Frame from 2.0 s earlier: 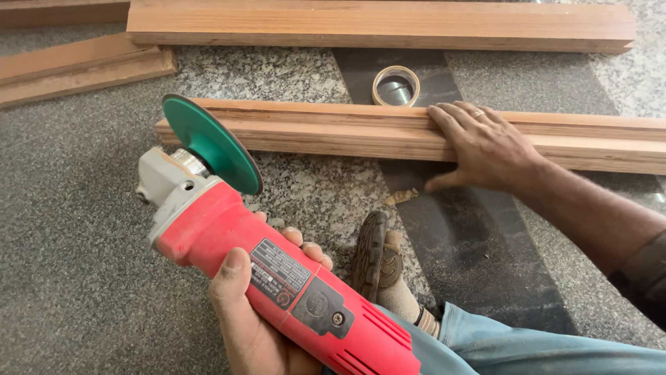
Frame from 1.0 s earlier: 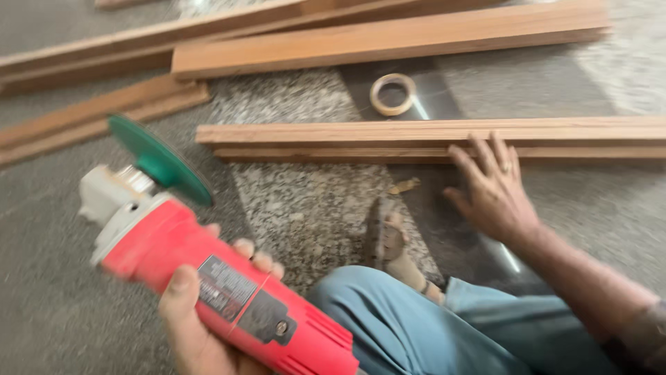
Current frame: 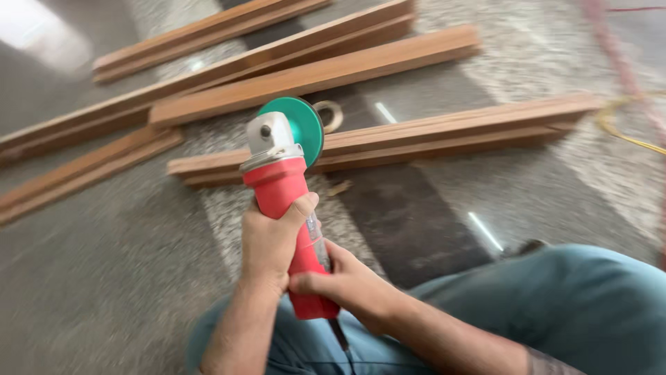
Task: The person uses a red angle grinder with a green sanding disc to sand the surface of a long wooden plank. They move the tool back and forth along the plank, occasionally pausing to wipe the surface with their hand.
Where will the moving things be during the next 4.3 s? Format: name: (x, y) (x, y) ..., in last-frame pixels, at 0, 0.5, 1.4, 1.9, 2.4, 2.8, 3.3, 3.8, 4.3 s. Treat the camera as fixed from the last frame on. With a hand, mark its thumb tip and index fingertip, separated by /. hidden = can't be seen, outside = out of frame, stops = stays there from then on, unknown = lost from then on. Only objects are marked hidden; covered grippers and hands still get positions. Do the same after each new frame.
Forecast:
red angle grinder with green disc: (289, 203) (147, 233) (158, 257) (163, 262) (178, 257) (159, 263) (173, 259) (181, 254) (148, 260)
left hand: (311, 199)/(297, 191) (163, 219)/(158, 223) (171, 241)/(171, 246) (177, 247)/(175, 251) (195, 249)/(191, 250) (175, 246)/(174, 251) (189, 246)/(185, 248) (199, 245)/(192, 248) (161, 242)/(159, 245)
right hand: (293, 288)/(290, 256) (153, 287)/(159, 279) (141, 305)/(155, 299) (143, 311)/(157, 304) (152, 308)/(161, 301) (141, 311)/(153, 306) (149, 308)/(158, 301) (157, 303)/(165, 296) (134, 307)/(144, 305)

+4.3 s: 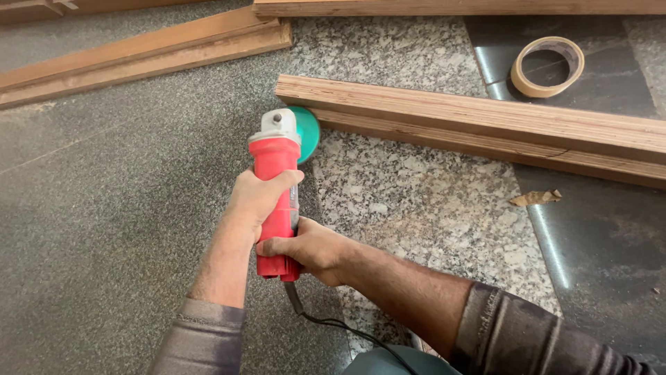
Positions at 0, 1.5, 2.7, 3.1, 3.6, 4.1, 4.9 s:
red angle grinder with green disc: (278, 190) (355, 210) (269, 198) (284, 193) (318, 201) (391, 204) (391, 190)
left hand: (299, 174)/(290, 171) (380, 210)/(364, 198) (287, 187)/(277, 182) (305, 178)/(295, 175) (341, 195)/(327, 194) (415, 207)/(392, 191) (418, 198)/(401, 185)
right hand: (261, 247)/(263, 239) (319, 273)/(317, 255) (350, 203)/(350, 176) (300, 246)/(307, 235) (304, 265)/(305, 246) (360, 265)/(355, 247) (454, 253)/(452, 229)

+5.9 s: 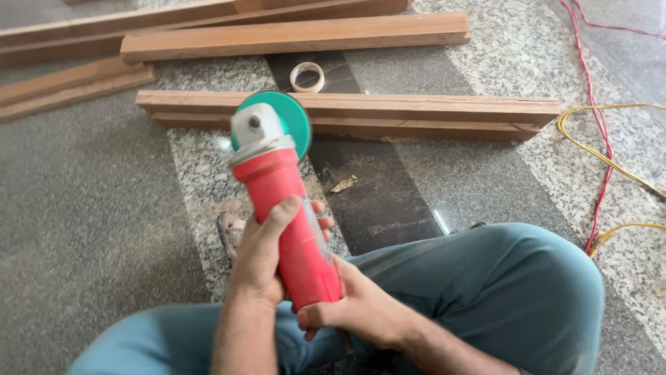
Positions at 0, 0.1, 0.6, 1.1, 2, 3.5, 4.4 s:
red angle grinder with green disc: (283, 203) (289, 210) (365, 180) (365, 154) (372, 157) (301, 162) (256, 159)
left hand: (291, 207)/(298, 198) (303, 200)/(310, 203) (379, 168)/(377, 167) (380, 147)/(378, 152) (389, 145)/(385, 148) (315, 150)/(315, 161) (266, 141)/(272, 156)
right hand: (304, 316)/(299, 280) (308, 313)/(300, 284) (386, 190)/(359, 214) (377, 167)/(347, 196) (378, 168)/(354, 191) (303, 168)/(286, 192) (259, 161)/(249, 192)

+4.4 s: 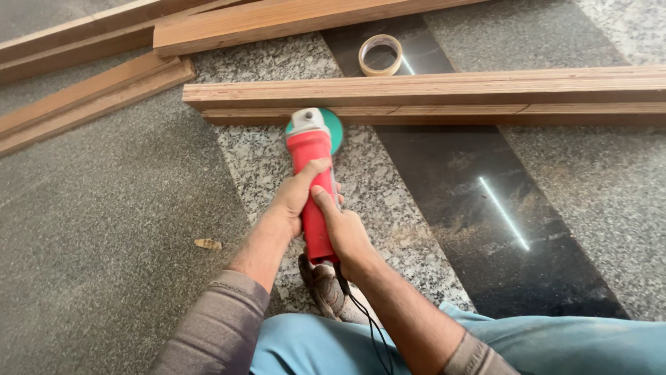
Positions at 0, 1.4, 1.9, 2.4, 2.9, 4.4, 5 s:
red angle grinder with green disc: (314, 182) (385, 180) (394, 175) (438, 179) (484, 177) (390, 222) (385, 204)
left hand: (325, 162)/(331, 173) (403, 163)/(402, 177) (409, 156)/(407, 170) (456, 157)/(452, 170) (511, 158)/(500, 169) (406, 206)/(403, 208) (398, 191)/(396, 193)
right hand: (320, 188)/(310, 220) (395, 194)/(369, 220) (404, 189)/(381, 219) (453, 191)/(422, 221) (500, 191)/(462, 220) (447, 201)/(421, 223) (402, 226)/(384, 250)

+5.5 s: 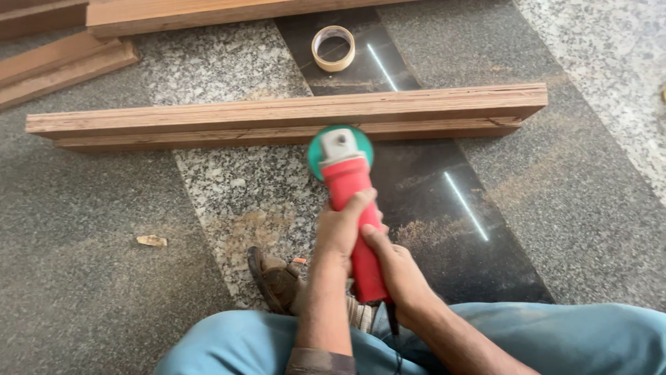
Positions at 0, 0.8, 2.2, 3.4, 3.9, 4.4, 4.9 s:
red angle grinder with green disc: (353, 206) (350, 207) (468, 203) (512, 198) (469, 197) (411, 201) (272, 205)
left hand: (370, 191)/(367, 194) (366, 186)/(368, 193) (502, 191)/(489, 194) (550, 186)/(529, 193) (496, 186)/(482, 193) (430, 184)/(425, 194) (265, 179)/(297, 192)
right hand: (372, 227)/(352, 254) (375, 225)/(353, 254) (480, 230)/(440, 250) (520, 222)/(472, 226) (482, 226)/(440, 242) (427, 224)/(394, 249) (380, 160)/(409, 135)

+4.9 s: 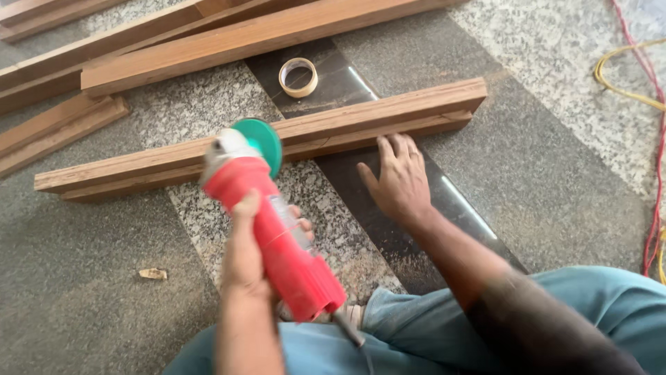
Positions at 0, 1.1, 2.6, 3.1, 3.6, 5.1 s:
red angle grinder with green disc: (262, 219) (365, 224) (409, 198) (364, 201) (383, 200) (319, 212)
left hand: (251, 196)/(284, 204) (378, 210)/(376, 208) (423, 182)/(413, 182) (376, 183)/(375, 186) (399, 181)/(396, 183) (328, 192)/(333, 199)
right hand: (360, 167)/(384, 140) (382, 235)/(361, 266) (424, 213)/(403, 234) (382, 213)/(367, 235) (402, 211)/(386, 228) (332, 221)/(323, 239)

